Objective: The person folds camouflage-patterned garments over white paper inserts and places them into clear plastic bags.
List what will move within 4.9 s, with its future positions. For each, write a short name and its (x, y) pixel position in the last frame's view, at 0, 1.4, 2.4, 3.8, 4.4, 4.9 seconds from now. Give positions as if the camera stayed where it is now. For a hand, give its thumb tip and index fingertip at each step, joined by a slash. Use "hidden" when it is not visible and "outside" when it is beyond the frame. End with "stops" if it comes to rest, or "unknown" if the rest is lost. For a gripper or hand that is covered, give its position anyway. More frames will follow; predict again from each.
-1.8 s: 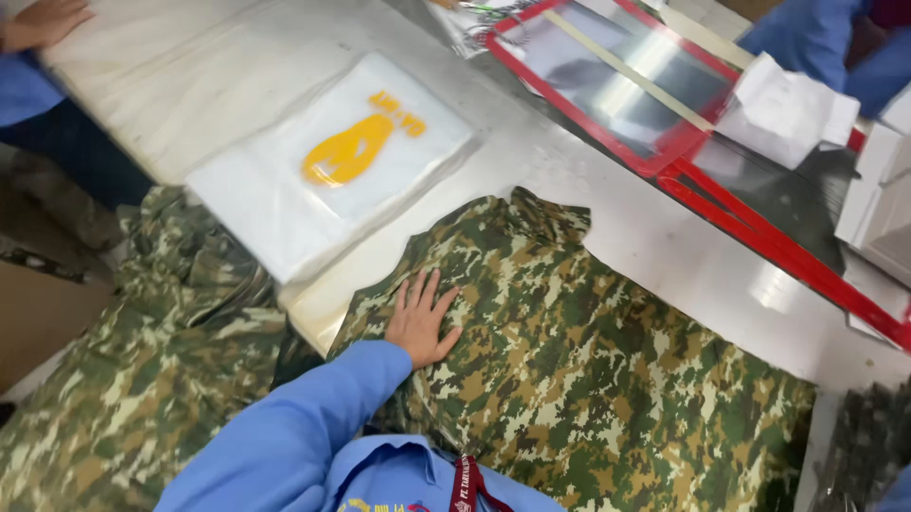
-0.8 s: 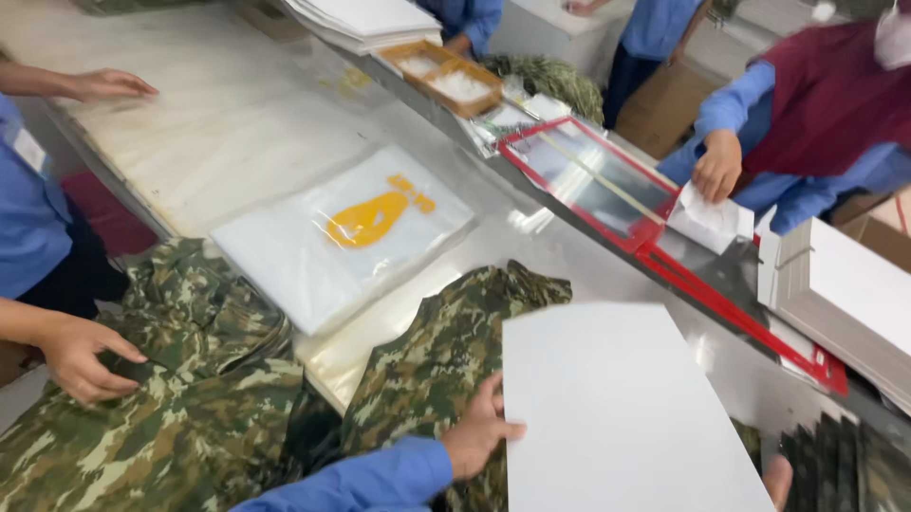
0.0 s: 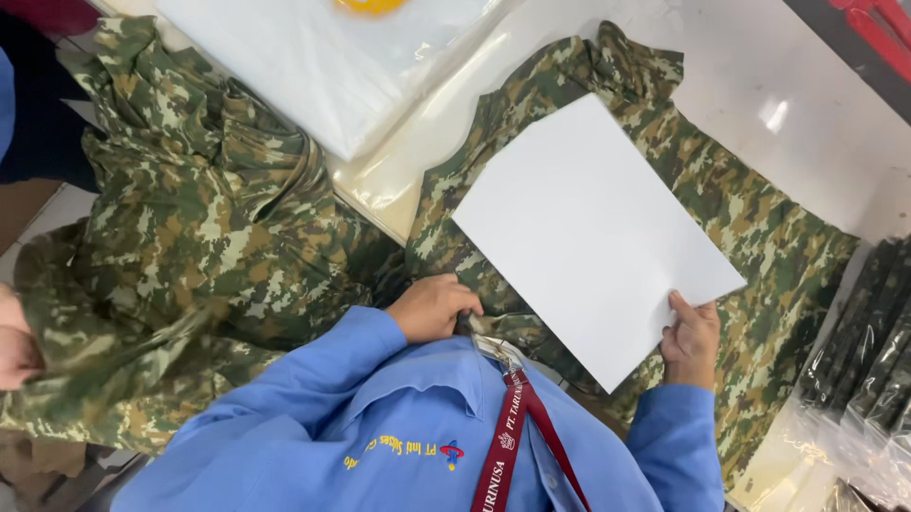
camouflage T-shirt: (669, 242) (676, 255) (650, 192) (645, 272) (664, 292) (655, 297)
white paper insert: (598, 239) (552, 214) (548, 207) (526, 232) stops
left hand: (456, 319)/(476, 326) (513, 206)/(521, 183) (545, 186)/(528, 150) (526, 192)/(532, 198) (518, 195)/(519, 200) (500, 207)/(523, 204)
right hand: (672, 298)/(696, 285) (632, 246)/(650, 238) (621, 97)/(636, 68) (829, 277)/(837, 252) (816, 369)/(830, 359) (781, 324)/(807, 308)

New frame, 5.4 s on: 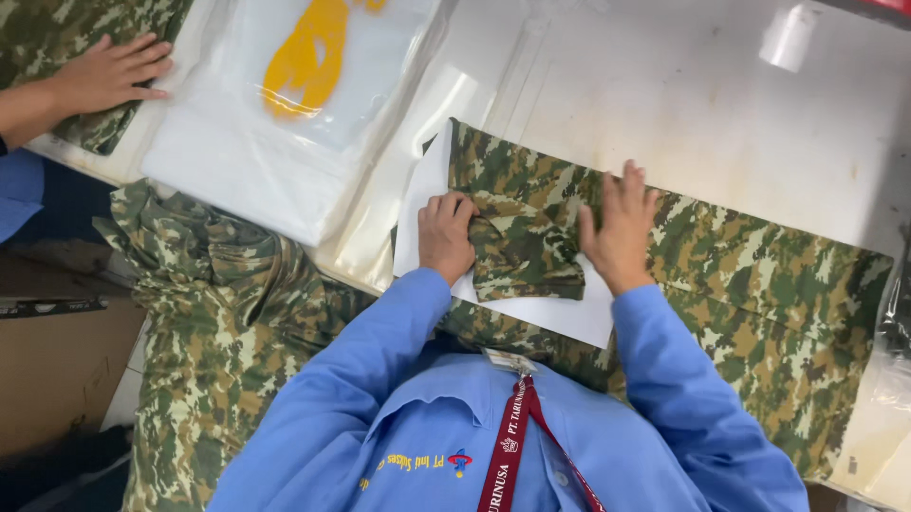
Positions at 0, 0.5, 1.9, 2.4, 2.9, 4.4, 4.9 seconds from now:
camouflage T-shirt: (655, 292) (642, 271) (619, 283) (626, 289) (626, 290) (618, 278) (619, 277)
white paper insert: (505, 256) (451, 240) (478, 257) stops
left hand: (457, 244)/(473, 231) (431, 147)/(470, 130) (492, 216)/(487, 179) (529, 336)/(533, 327) (571, 382)/(564, 353) (574, 373)/(568, 340) (570, 375)/(566, 342)
right hand: (590, 215)/(614, 187) (507, 220)/(537, 176) (499, 314)/(517, 296) (713, 403)/(730, 396) (859, 368)/(886, 349) (773, 298)/(777, 287) (734, 326)/(746, 329)

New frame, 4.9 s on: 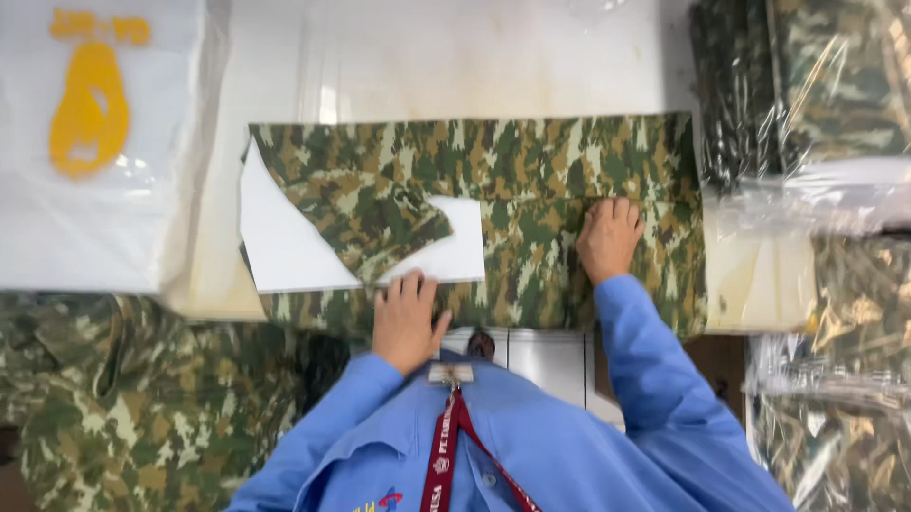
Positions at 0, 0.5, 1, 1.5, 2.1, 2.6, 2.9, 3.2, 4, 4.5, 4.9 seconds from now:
camouflage T-shirt: (481, 220) (484, 231) (484, 231) (484, 231) (484, 231) (488, 231) (487, 239) (493, 246) (462, 197) stops
left hand: (446, 320)/(434, 292) (449, 323)/(437, 298) (453, 321)/(441, 299) (435, 319)/(435, 298) (354, 354)/(337, 341) (301, 318)/(252, 336) (359, 356)/(344, 347) (349, 390)/(355, 388) (282, 277)/(281, 261) (310, 229)/(279, 179) (297, 211)/(271, 164)
right hand: (590, 227)/(599, 226) (614, 270)/(613, 283) (596, 378)/(581, 377) (788, 427)/(773, 363) (668, 356)/(680, 348) (701, 331)/(677, 322) (685, 336)/(674, 335) (712, 333)/(714, 333) (626, 249)/(647, 239) (353, 156)/(330, 140) (367, 149)/(369, 142)

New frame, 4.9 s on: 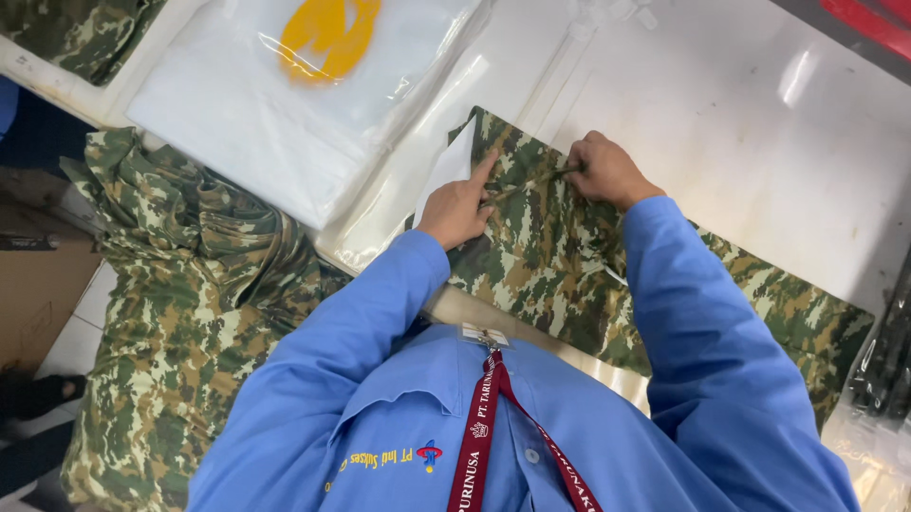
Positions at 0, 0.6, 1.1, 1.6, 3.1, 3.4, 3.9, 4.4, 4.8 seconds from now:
camouflage T-shirt: (626, 270) (637, 274) (640, 280) (640, 277) (642, 275) (624, 274) (627, 257) (613, 244) (626, 237)
small clear plastic clip: hidden hidden hidden hidden hidden hidden (471, 199) (460, 196) (451, 194)
left hand: (490, 219)/(494, 163) (475, 212)/(458, 169) (473, 215)/(459, 164) (474, 212)/(451, 162) (471, 205)/(460, 166) (469, 217)/(451, 169) (465, 216)/(435, 154) (460, 215)/(427, 147) (460, 212)/(429, 147)
right hand: (571, 183)/(577, 176) (499, 211)/(498, 203) (497, 214)/(491, 203) (495, 214)/(490, 211) (577, 40)/(580, 37) (560, 104)/(562, 99) (479, 203)/(467, 193) (465, 190)/(459, 194) (460, 190)/(455, 195)

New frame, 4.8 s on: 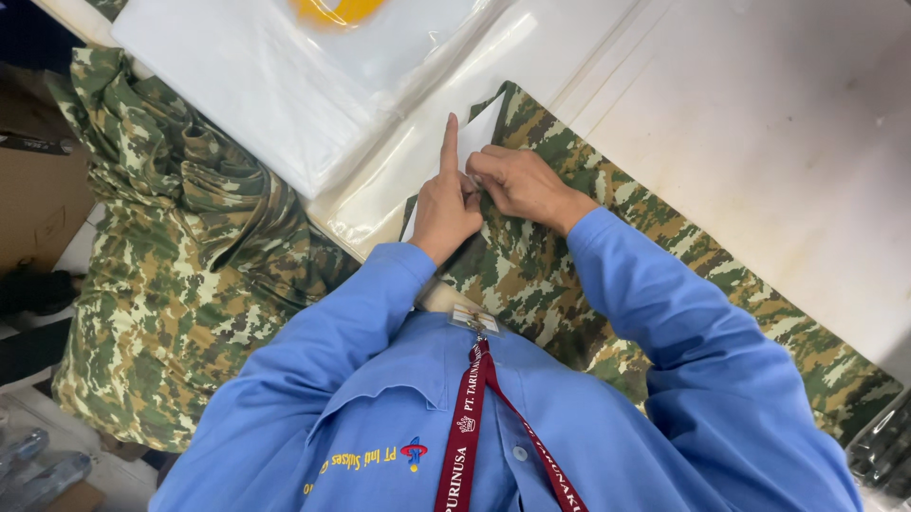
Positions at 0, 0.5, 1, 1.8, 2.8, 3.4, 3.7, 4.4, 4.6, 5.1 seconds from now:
camouflage T-shirt: (655, 270) (612, 281) (618, 290) (636, 317) (673, 323) (754, 377) (585, 269) (561, 224) (602, 220) (663, 287)
white paper insert: (477, 131) (477, 131) (477, 131) (477, 131) (477, 131) (477, 131) (477, 131) (471, 213) (469, 233) (556, 349)
small clear plastic clip: (470, 182) (485, 188) hidden hidden (495, 191) (495, 191) (495, 191) hidden hidden hidden
left hand: (475, 208)/(451, 129) (472, 209)/(448, 129) (467, 211)/(461, 131) (494, 281)/(508, 226) (650, 317)/(654, 318) (608, 273)/(609, 243) (432, 143)/(488, 181) (470, 203)/(470, 179) (536, 307)/(527, 263) (560, 307)/(552, 281)
right hand: (479, 182)/(473, 186) (489, 181)/(479, 190) (503, 201)/(486, 206) (671, 456)/(704, 455) (844, 449)/(873, 460) outside (521, 217)/(580, 139) (598, 343)/(589, 325) (717, 292)/(705, 276) (665, 366)/(679, 376)

